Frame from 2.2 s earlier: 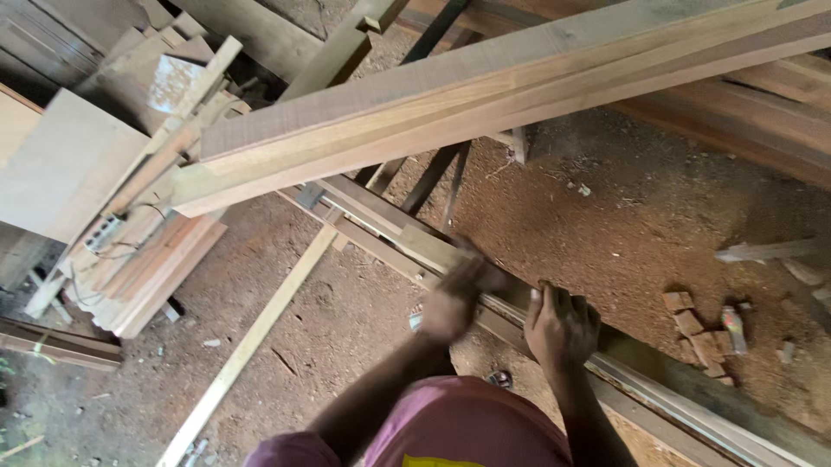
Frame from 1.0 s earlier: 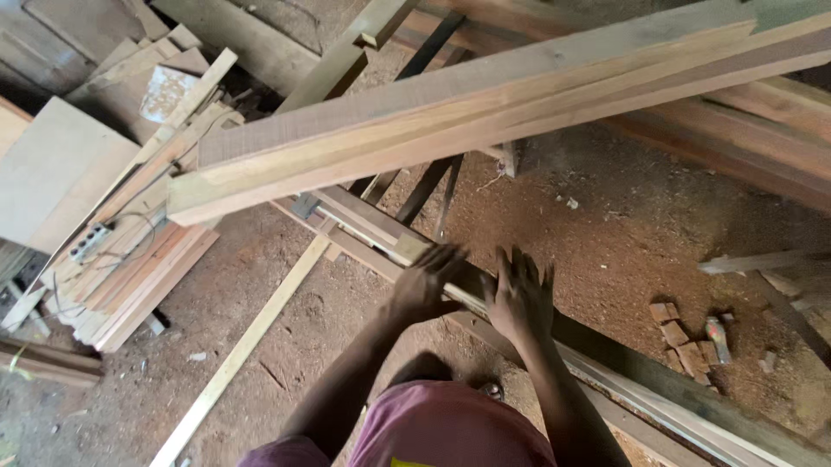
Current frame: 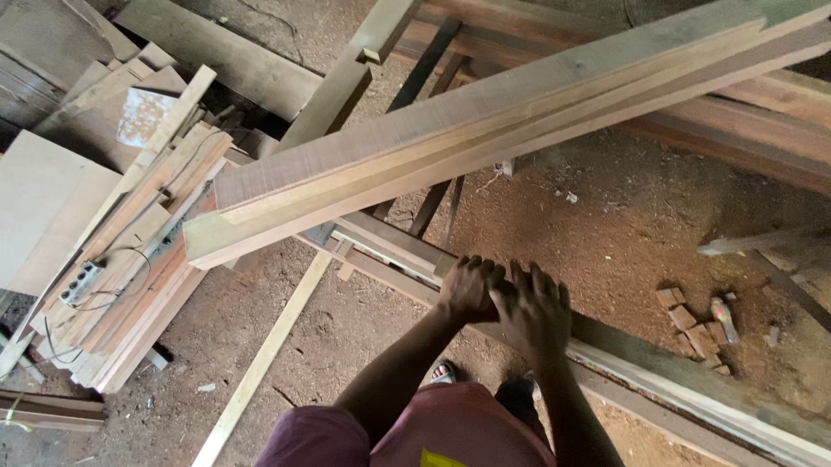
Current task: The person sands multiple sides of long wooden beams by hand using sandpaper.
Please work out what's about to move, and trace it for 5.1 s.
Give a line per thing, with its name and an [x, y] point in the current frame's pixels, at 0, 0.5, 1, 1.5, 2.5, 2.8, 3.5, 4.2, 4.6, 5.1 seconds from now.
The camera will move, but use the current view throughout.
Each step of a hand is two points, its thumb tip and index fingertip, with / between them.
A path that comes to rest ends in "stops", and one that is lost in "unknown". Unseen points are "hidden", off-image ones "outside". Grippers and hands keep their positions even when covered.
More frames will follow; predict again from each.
long pale wooden beam: [630, 353] [644, 362] [640, 369] [650, 374] [660, 379] [665, 380] [689, 397] [702, 412] [714, 409] [707, 405]
left hand: [506, 320]/[502, 273] [509, 332]/[495, 278] [510, 332]/[495, 283] [511, 329]/[498, 284] [539, 331]/[543, 294] [544, 342]/[533, 299] [546, 348]/[530, 311] [562, 382]/[576, 320] [609, 381]/[624, 309] [668, 419]/[685, 361]
right hand: [503, 291]/[520, 262] [570, 319]/[599, 304] [603, 326]/[644, 303] [560, 319]/[595, 306] [531, 308]/[557, 300] [596, 332]/[624, 319] [662, 358]/[706, 345] [615, 360]/[652, 335] [751, 422]/[767, 403] [677, 419]/[726, 380]

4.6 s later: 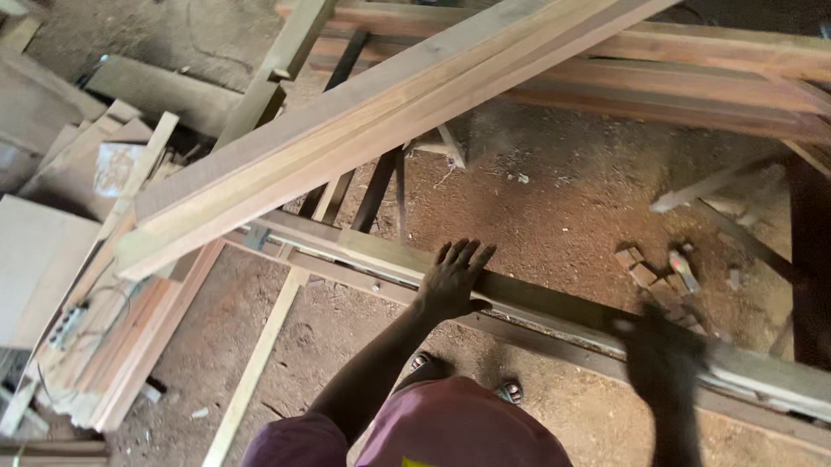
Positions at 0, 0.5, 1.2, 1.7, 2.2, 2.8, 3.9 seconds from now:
long pale wooden beam: [571, 315] [562, 312] [564, 316] [556, 322] [528, 330] [575, 329] [590, 341]
piece of sandpaper: hidden [549, 309] hidden hidden hidden [805, 407] outside
left hand: [490, 308]/[491, 241] [538, 332]/[537, 276] [564, 329]/[549, 295] [569, 330]/[558, 303] [567, 353]/[552, 318] [597, 360]/[577, 319] [674, 386]/[692, 330]
right hand: [614, 326]/[632, 309] [538, 328]/[568, 284] [622, 340]/[647, 342] [592, 334]/[606, 320] [596, 358]/[618, 340] [753, 369]/[798, 347] [786, 374]/outside

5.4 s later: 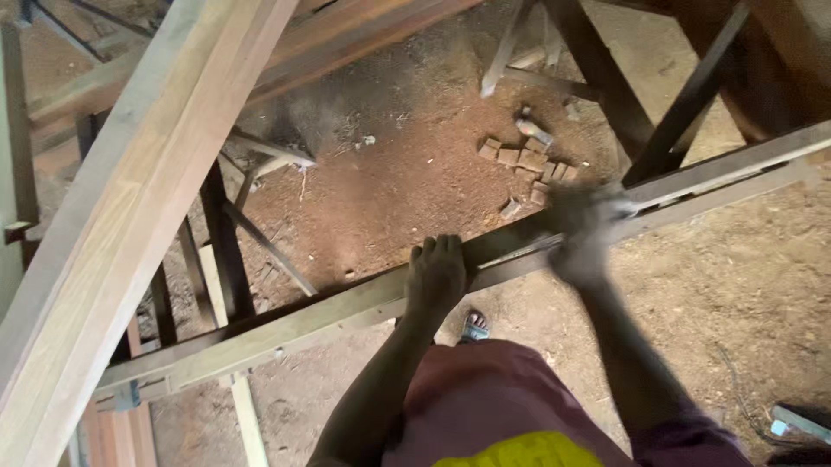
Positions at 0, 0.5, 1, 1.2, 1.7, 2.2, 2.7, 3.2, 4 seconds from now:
long pale wooden beam: [403, 287] [407, 283] [416, 278] [413, 279] [416, 276] [424, 277] [431, 267] [446, 266] [461, 253]
piece of sandpaper: [591, 211] [515, 238] [625, 193] [570, 214] [457, 257] hidden hidden hidden hidden
left hand: [475, 264]/[455, 247] [488, 272]/[458, 248] [487, 262]/[467, 241] [486, 266]/[468, 241] [444, 286]/[407, 264] [441, 280]/[408, 257] [370, 313]/[326, 281] [385, 311]/[343, 287] [372, 314]/[332, 291]
right hand: [523, 247]/[536, 205] [492, 271]/[493, 254] [585, 187]/[598, 159] [478, 231]/[478, 208] [441, 254]/[440, 228] [439, 264]/[440, 236] [537, 194]/[552, 167] [547, 200]/[567, 167] [429, 235]/[446, 198]

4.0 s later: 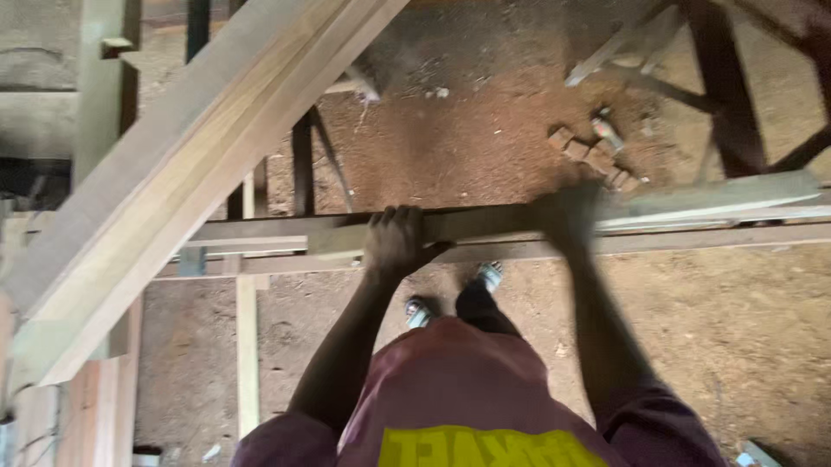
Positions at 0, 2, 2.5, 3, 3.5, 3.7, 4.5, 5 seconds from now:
long pale wooden beam: [556, 215] [542, 226] [539, 228] [538, 230] [553, 231] [539, 226] [508, 235] [506, 251]
piece of sandpaper: hidden [657, 228] hidden hidden hidden hidden [454, 225] [412, 247]
left hand: [448, 248]/[413, 216] [427, 254]/[401, 221] [421, 246]/[403, 223] [433, 249]/[402, 219] [432, 257]/[405, 229] [433, 251]/[400, 225] [467, 258]/[457, 220] [404, 259]/[404, 224]
right hand: [530, 190]/[555, 162] [629, 202]/[661, 170] [450, 217]/[469, 180] [459, 217]/[482, 181] [578, 196]/[621, 165] [447, 222]/[462, 180] [470, 232]/[455, 196] [484, 241]/[516, 249]

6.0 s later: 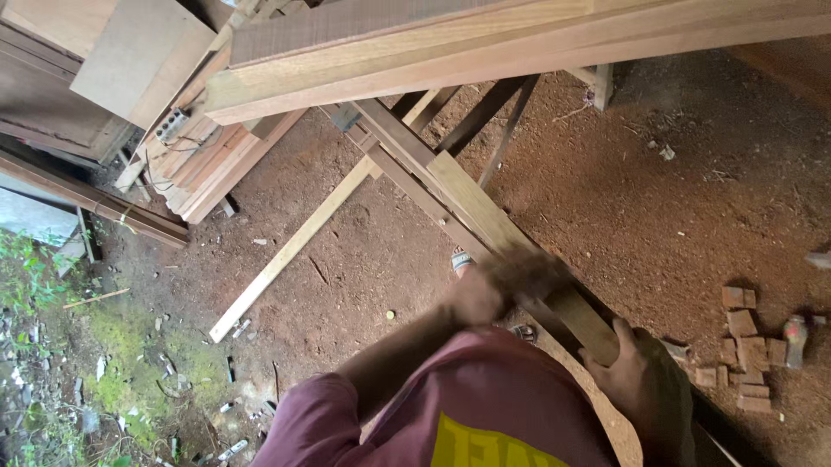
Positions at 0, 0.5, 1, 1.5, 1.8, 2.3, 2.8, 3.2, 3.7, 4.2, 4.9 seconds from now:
long pale wooden beam: [600, 340] [606, 347] [604, 356] [608, 358] [609, 365] [610, 357] [606, 359] [622, 356] [628, 354] [612, 366] [572, 355]
piece of sandpaper: [539, 274] [511, 236] [454, 193] [523, 250] [455, 181] [526, 255] [517, 245] [516, 242] [538, 262] [427, 193] [373, 188]
left hand: [532, 298]/[542, 263] [497, 240]/[521, 219] [477, 209]/[479, 177] [527, 257]/[531, 238] [456, 219]/[455, 207] [495, 237]/[513, 208] [517, 265]/[540, 242] [507, 268]/[538, 235] [524, 239]/[545, 209] [427, 198]/[428, 186] [331, 221]/[376, 185]
right hand: [585, 357]/[618, 320] [587, 360]/[610, 303] [581, 362]/[585, 303] [589, 373]/[589, 310] [589, 373]/[592, 315] [589, 371]/[594, 314] [587, 378]/[616, 316] [602, 370]/[649, 371] [604, 369]/[660, 356] [593, 377]/[642, 363] [600, 343]/[632, 323]

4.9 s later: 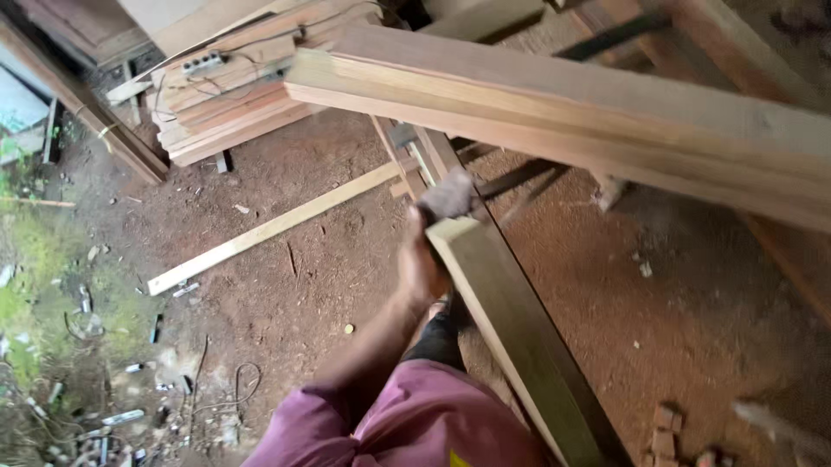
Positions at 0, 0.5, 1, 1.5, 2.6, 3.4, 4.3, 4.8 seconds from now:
long pale wooden beam: [556, 402] [550, 400] [550, 397] [510, 423] outside outside outside outside
piece of sandpaper: [448, 198] [546, 213] [501, 397] [448, 391] hidden outside outside outside
left hand: [402, 212]/[448, 196] [500, 216]/[566, 218] [428, 380]/[493, 343] [381, 373]/[470, 339] outside [710, 338]/[695, 323] outside [556, 449]/[577, 421]
right hand: [565, 402]/[596, 394] [582, 397]/[617, 378] [561, 383]/[599, 351] [536, 367]/[593, 319] outside/[774, 416] [777, 425]/outside outside/[756, 449] outside/[716, 403]

